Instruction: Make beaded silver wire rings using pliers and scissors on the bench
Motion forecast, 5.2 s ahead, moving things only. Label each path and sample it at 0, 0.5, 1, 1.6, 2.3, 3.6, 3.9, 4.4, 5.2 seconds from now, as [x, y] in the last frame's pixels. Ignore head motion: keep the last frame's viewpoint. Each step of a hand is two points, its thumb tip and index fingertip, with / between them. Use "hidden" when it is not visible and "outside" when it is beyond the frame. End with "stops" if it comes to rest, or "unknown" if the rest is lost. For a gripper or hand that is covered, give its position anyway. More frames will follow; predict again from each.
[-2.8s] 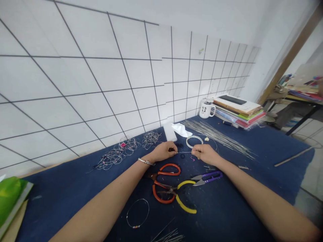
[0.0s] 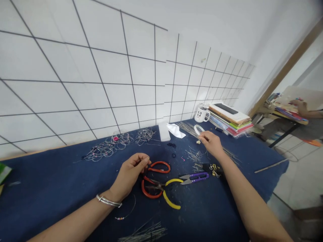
thin silver wire with beads: hidden hidden hidden hidden [198, 151] [182, 156] hidden hidden [102, 210]
white wire coil: [199, 131] [195, 143] stops
translucent white plastic box: [164, 132] [164, 132] [163, 124] [161, 129] [159, 135] stops
left hand: [148, 160]/[149, 161] [168, 137]/[161, 129] [164, 129]/[161, 124] [176, 136]/[180, 132] [177, 155]/[182, 150] [111, 205]/[125, 196] [101, 237]/[119, 218] outside/[113, 241] [87, 219]/[107, 194]
right hand: [202, 138]/[200, 141] [196, 149]/[198, 150] [196, 143]/[197, 144] [201, 141]/[201, 142] [206, 151]/[206, 153] [189, 158]/[190, 159] [164, 175]/[167, 175] [139, 182]/[145, 182] [116, 209]/[115, 203]

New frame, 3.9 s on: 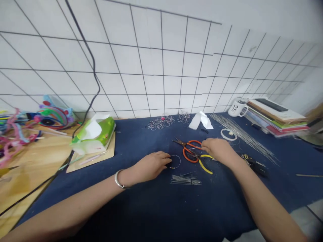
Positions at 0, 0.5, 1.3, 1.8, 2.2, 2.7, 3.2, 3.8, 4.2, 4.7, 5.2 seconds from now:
thin silver wire with beads: hidden hidden [168, 153] [171, 151] [171, 152] [171, 157] [183, 144] [190, 142] [185, 138] [187, 140] [186, 147]
left hand: [167, 167]/[174, 163] [168, 176]/[173, 172] [163, 153]/[171, 145] [165, 154]/[172, 147] [164, 153]/[171, 150] [165, 153]/[171, 154] [180, 143]/[183, 145] [173, 136]/[177, 138] [170, 131]/[173, 133] [171, 130]/[175, 129] [174, 132]/[177, 132]
right hand: [203, 147]/[204, 149] [186, 147]/[188, 149] [174, 156]/[173, 154] [175, 156]/[174, 153] [175, 156]/[175, 154] [173, 161]/[174, 163] [187, 153]/[187, 147] [198, 139]/[194, 142] [198, 138]/[196, 137] [202, 137]/[201, 135] [201, 139]/[201, 140]

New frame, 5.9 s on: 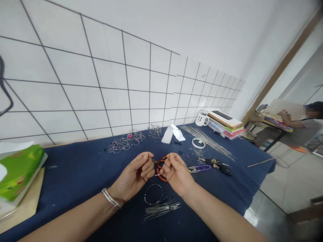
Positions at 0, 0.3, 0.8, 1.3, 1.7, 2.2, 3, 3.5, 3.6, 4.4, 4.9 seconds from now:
thin silver wire with beads: [157, 174] [157, 175] [164, 171] [158, 173] [156, 175] [157, 178] [158, 171] [153, 165] stops
yellow-handled pliers: [167, 176] [167, 176] [167, 176] [167, 176] [167, 176] [167, 176] [167, 176] [170, 176] [171, 169] [162, 165] [161, 165]
left hand: [148, 156]/[151, 157] [149, 158]/[154, 159] [151, 163]/[155, 164] [151, 160]/[152, 164] [155, 165]/[157, 169] [156, 167]/[156, 172] [154, 164]/[156, 167] [151, 161]/[152, 164] stops
right hand: [173, 155]/[171, 157] [171, 156]/[169, 158] [178, 152]/[177, 152] [168, 158]/[165, 159] [164, 164]/[159, 166] [160, 170]/[157, 173] [171, 175]/[169, 168] [177, 178]/[175, 171] [178, 171]/[178, 166] [167, 166]/[167, 165] [167, 165]/[167, 166]

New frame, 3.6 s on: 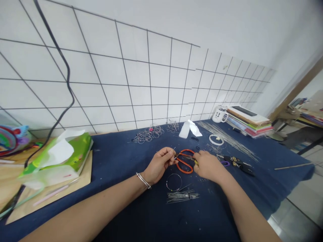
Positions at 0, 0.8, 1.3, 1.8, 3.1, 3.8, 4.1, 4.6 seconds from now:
thin silver wire with beads: [174, 156] [175, 154] [175, 154] [174, 151] [174, 152] [180, 162] stops
yellow-handled pliers: [194, 161] [188, 155] [186, 155] [185, 162] [196, 155] [209, 161] stops
left hand: [173, 153]/[174, 155] [173, 152]/[175, 154] [174, 152]/[175, 154] [173, 150]/[175, 153] [171, 148]/[172, 150] [178, 156]/[177, 159] [181, 159]/[179, 161] [179, 158]/[180, 160]
right hand: [197, 165]/[196, 160] [188, 158]/[187, 157] [188, 158]/[187, 158] [188, 156]/[184, 166] [194, 158]/[198, 158] [187, 158]/[183, 155] stops

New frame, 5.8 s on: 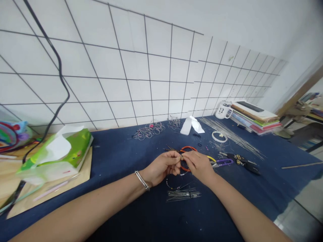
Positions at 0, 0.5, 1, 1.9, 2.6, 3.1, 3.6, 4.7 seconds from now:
right hand: [188, 159]/[182, 157] [187, 159]/[182, 157] [187, 158]/[183, 159] [185, 158]/[184, 158] [186, 159]/[185, 160] [186, 158]/[185, 160] [186, 160]/[184, 163] [185, 162]/[184, 165]

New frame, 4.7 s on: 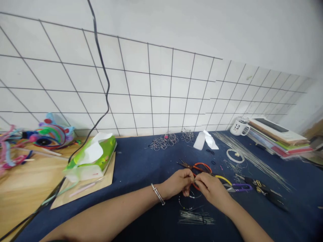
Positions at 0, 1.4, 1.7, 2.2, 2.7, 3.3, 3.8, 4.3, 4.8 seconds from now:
thin silver wire with beads: [194, 187] [195, 188] [195, 189] [195, 185] [196, 179] stops
left hand: [194, 180]/[193, 182] [195, 180]/[193, 182] [195, 179]/[193, 183] [194, 174]/[193, 177] [192, 171]/[193, 174] [194, 174]/[193, 178] stops
right hand: [199, 181]/[197, 185] [200, 181]/[199, 185] [199, 182]/[198, 184] [201, 177]/[201, 181] [203, 175]/[201, 176] [203, 175]/[201, 174] [201, 176]/[199, 176] [202, 177]/[200, 177] [203, 178]/[200, 181]

